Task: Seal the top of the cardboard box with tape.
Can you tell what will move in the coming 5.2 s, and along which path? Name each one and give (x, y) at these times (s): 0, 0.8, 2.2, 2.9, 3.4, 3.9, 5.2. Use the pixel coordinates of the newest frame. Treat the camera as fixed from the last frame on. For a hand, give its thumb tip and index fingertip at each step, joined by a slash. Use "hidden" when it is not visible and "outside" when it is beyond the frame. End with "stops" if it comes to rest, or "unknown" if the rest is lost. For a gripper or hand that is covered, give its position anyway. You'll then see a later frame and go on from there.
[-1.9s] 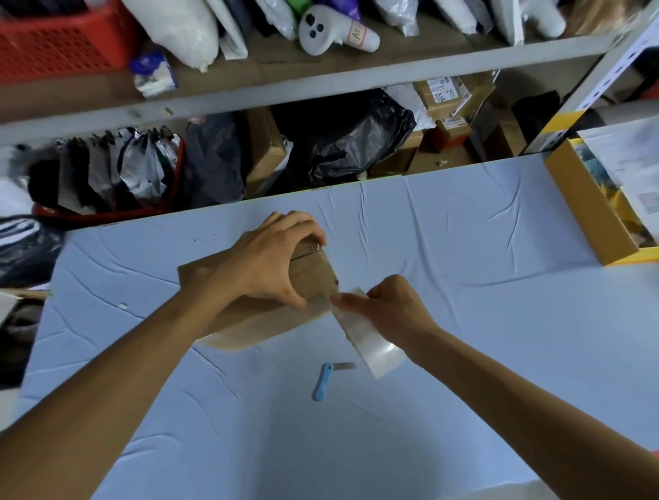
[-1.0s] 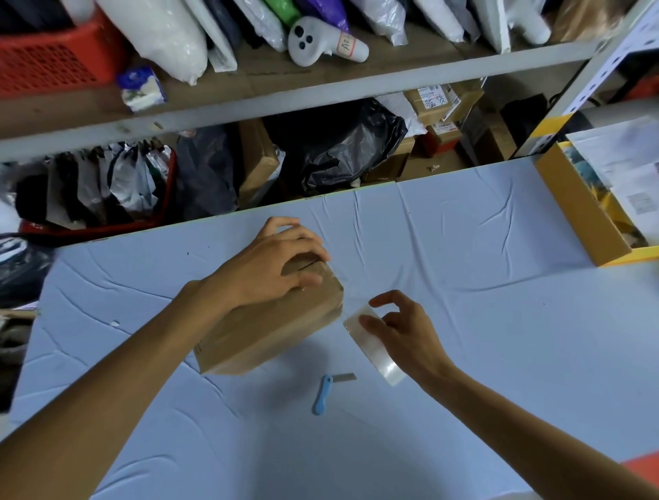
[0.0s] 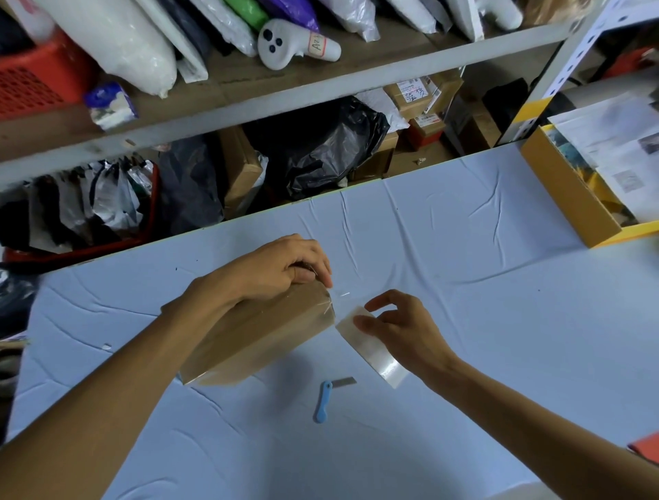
brown cardboard box: (251, 322) (245, 315) (246, 312) (244, 307) (246, 310) (246, 310) (246, 302)
roll of clear tape: (374, 347) (369, 353) (383, 361) (379, 361) (396, 369) (390, 364) (392, 365)
small blue utility knife: (325, 396) (325, 396) (325, 396) (325, 396) (325, 401) (334, 390) (319, 302)
left hand: (317, 274)/(335, 286) (319, 305)/(330, 279) (323, 299)/(332, 270) (329, 307)/(332, 247) (334, 381)/(323, 366) (343, 383)/(336, 389) (335, 294)/(324, 297)
right hand: (356, 314)/(365, 307) (348, 321)/(353, 319) (364, 337)/(356, 327) (354, 326)/(347, 335) (366, 336)/(360, 337) (357, 327)/(351, 330) (361, 325)/(353, 331)

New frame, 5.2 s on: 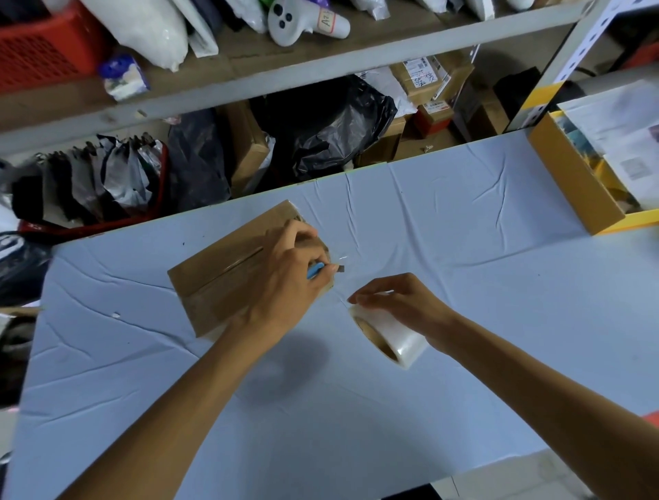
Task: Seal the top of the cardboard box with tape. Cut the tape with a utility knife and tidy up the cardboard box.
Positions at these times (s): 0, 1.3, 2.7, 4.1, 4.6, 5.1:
roll of clear tape: (388, 332) (412, 339) (412, 334) (387, 303) stops
small blue utility knife: (320, 269) (315, 266) (315, 273) (335, 342) (326, 351) (326, 351)
left hand: (336, 264)/(325, 266) (339, 268)/(329, 271) (336, 273)/(326, 276) (351, 345)/(337, 332) (367, 295)/(355, 300) (330, 259)/(318, 226)
right hand: (360, 294)/(352, 300) (382, 302)/(372, 313) (398, 293)/(402, 299) (378, 283)/(374, 277) (341, 251)/(342, 257) (342, 269)/(344, 257)

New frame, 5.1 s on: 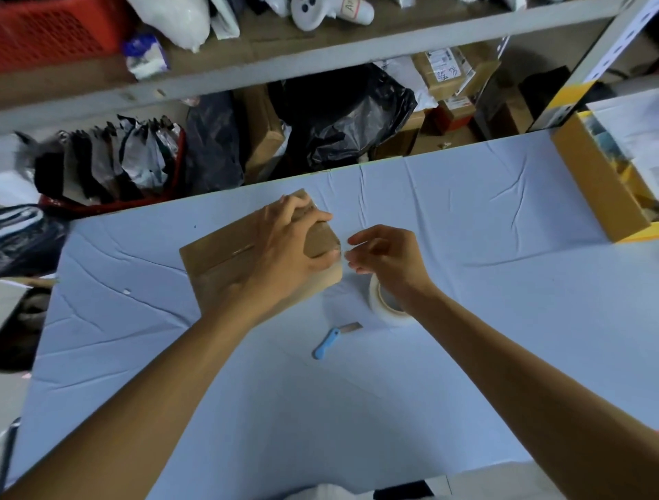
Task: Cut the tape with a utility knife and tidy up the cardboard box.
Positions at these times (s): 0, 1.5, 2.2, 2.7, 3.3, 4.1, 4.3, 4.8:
brown cardboard box: (262, 258) (262, 256) (266, 259) (276, 262) (274, 258) (264, 205) (270, 218) (285, 247)
left hand: (338, 248)/(328, 215) (344, 255)/(319, 186) (231, 241)/(189, 221) (233, 245)/(196, 233) (204, 239)/(193, 236) (222, 264)/(204, 235) (214, 246)/(194, 257) (244, 287)/(222, 269)
right hand: (350, 259)/(353, 247) (340, 244)/(344, 229) (319, 236)/(340, 220) (322, 220)/(320, 206) (315, 222)/(319, 206) (325, 230)/(330, 207) (321, 233)/(342, 217) (324, 273)/(344, 256)

